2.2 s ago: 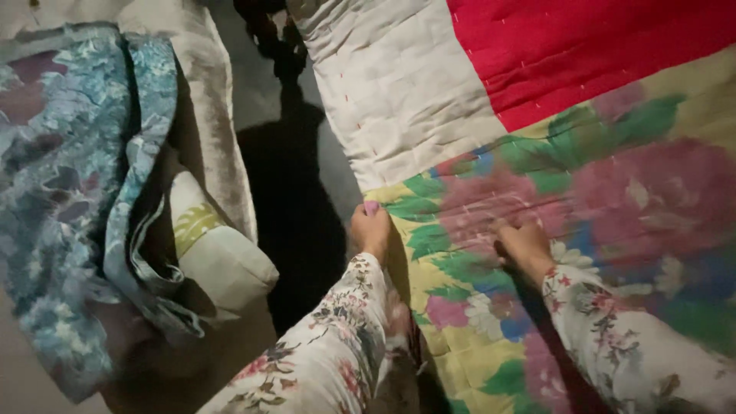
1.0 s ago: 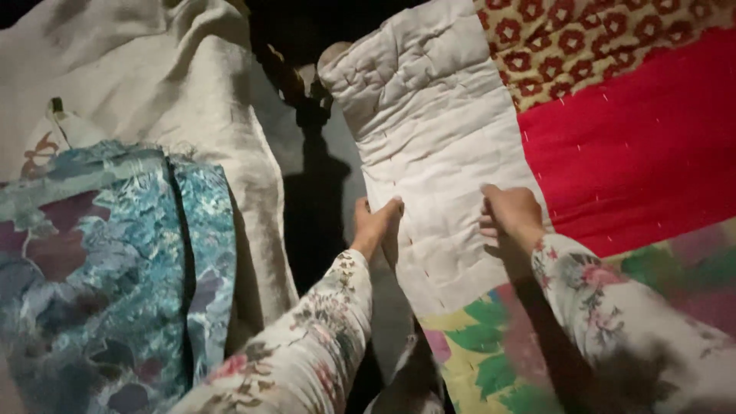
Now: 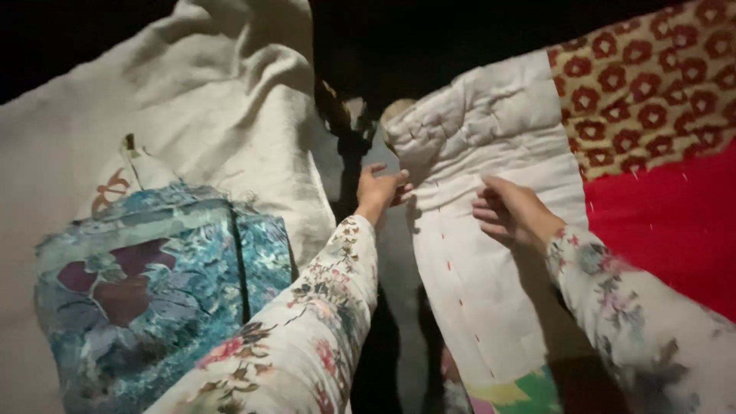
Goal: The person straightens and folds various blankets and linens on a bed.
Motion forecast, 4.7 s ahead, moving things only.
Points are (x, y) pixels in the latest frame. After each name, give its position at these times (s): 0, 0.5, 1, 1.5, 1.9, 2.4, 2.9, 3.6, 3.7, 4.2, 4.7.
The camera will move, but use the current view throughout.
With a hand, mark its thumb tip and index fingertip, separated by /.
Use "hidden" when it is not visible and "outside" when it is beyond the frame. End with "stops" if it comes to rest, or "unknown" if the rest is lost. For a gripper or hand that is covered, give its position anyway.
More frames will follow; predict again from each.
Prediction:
blue floral cloth: (155, 297) (155, 297) (155, 297) (155, 297) (155, 297) (155, 297) (230, 320) (233, 318) (234, 315) (361, 391) outside
patchwork quilt: (598, 219) (604, 201) (627, 224) stops
left hand: (405, 173)/(387, 165) (403, 123)/(393, 128) (372, 198)/(359, 194) (248, 376)/(211, 371) (300, 407)/(223, 384) (274, 394)/(230, 372) outside/(231, 401) (261, 410)/(258, 374) (251, 413)/(256, 378) outside outside
right hand: (488, 180)/(479, 194) (428, 147)/(443, 145) (377, 241)/(376, 219) (330, 381)/(338, 363) (311, 404)/(309, 401) (292, 376)/(298, 382) outside/(331, 400) outside outside outside outside

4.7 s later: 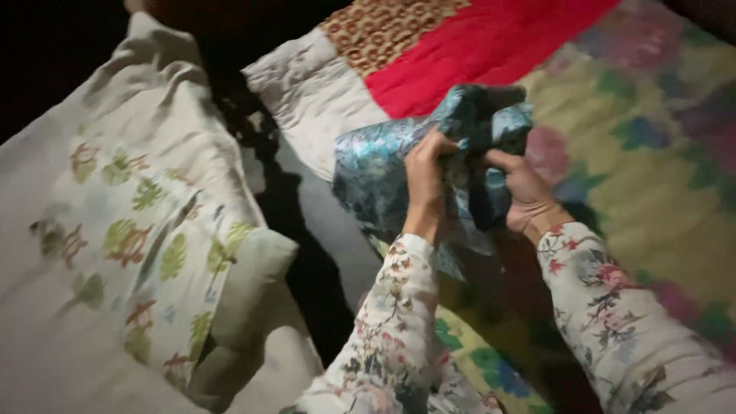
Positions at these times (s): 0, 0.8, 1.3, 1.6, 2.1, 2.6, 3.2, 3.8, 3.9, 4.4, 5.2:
blue floral cloth: (443, 161) (662, 199) (551, 229) (547, 230) (562, 222) (594, 178) (585, 196) (587, 207) (578, 214) (586, 199) (571, 193)
left hand: (445, 144)/(450, 152) (597, 150)/(601, 154) (441, 200)/(434, 193) (463, 184)/(443, 186) (518, 144)/(520, 142) (490, 138)/(463, 118) (472, 233)/(480, 222) (464, 208)/(458, 212) (453, 204)/(439, 199) (486, 225)/(448, 202) (541, 262)/(547, 253)
right hand: (483, 152)/(471, 153) (723, 219)/(724, 213) (607, 261)/(623, 270) (616, 236)/(629, 222) (623, 261)/(635, 228) (693, 223)/(678, 232) (617, 311)/(612, 312) (624, 337)/(624, 355) (605, 353)/(602, 359) (598, 301)/(610, 301) (596, 274)/(588, 274)

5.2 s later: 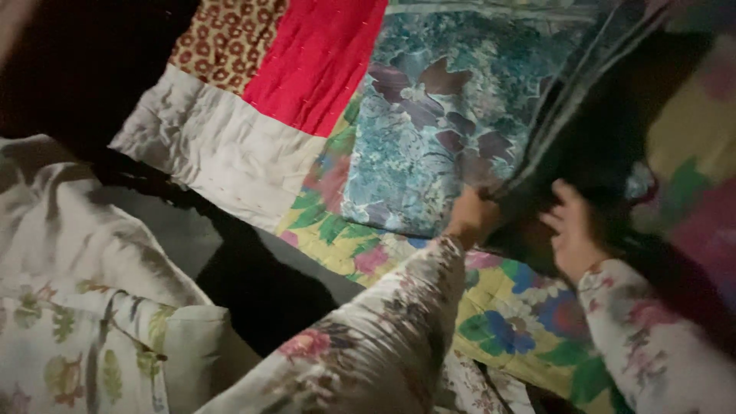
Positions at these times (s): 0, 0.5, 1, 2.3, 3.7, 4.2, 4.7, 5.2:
blue floral cloth: (489, 121) (484, 114) (462, 114) (384, 125) (395, 119) (407, 119) (415, 132) (441, 138)
left hand: (493, 204)/(496, 192) (475, 201)/(480, 203) (394, 134)/(376, 126) (310, 127)/(279, 118) (441, 195)/(428, 155) (519, 182)/(500, 154) (469, 127)/(465, 114) (475, 78)/(472, 63)
right hand: (552, 190)/(549, 191) (516, 166)/(521, 153) (385, 174)/(392, 162) (474, 184)/(499, 183) (519, 153)/(511, 136) (564, 46)/(558, 52) (590, 137)/(586, 119) (582, 148)/(577, 155)

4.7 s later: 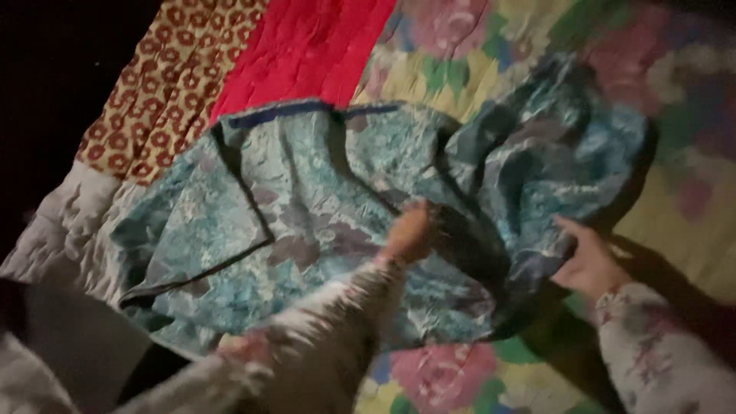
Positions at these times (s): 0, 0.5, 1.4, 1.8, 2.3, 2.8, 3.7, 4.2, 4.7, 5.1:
blue floral cloth: (374, 224) (404, 221) (368, 150) (345, 164) (317, 186) (326, 209) (376, 253) (371, 275) (384, 294) (382, 297)
left hand: (432, 225)/(427, 208) (435, 164)/(431, 147) (385, 216)/(350, 187) (357, 296)/(354, 235) (313, 274)/(311, 262) (372, 331)/(356, 307) (226, 309)/(224, 314) (276, 311)/(253, 309) (298, 346)/(277, 335) (243, 330)/(259, 319)
right hand: (559, 246)/(554, 218) (550, 231)/(546, 236) (521, 192)/(522, 196) (446, 250)/(435, 245) (377, 264)/(384, 264) (394, 273)/(397, 270) (419, 372)/(444, 353) (411, 348)/(439, 323) (464, 401)/(508, 367) outside/(443, 388)

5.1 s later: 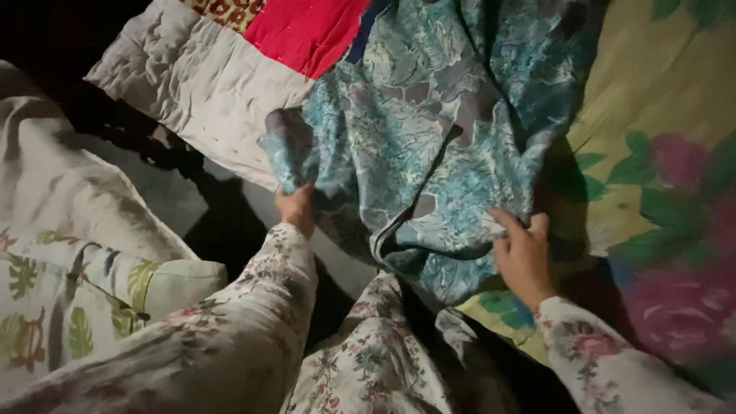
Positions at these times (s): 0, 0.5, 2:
blue floral cloth: (437, 144) (453, 133) (515, 18)
left hand: (291, 185)/(306, 181) (329, 174)/(281, 162) (458, 1)/outside
right hand: (502, 239)/(494, 210) (519, 250)/(530, 228) (551, 33)/(561, 30)

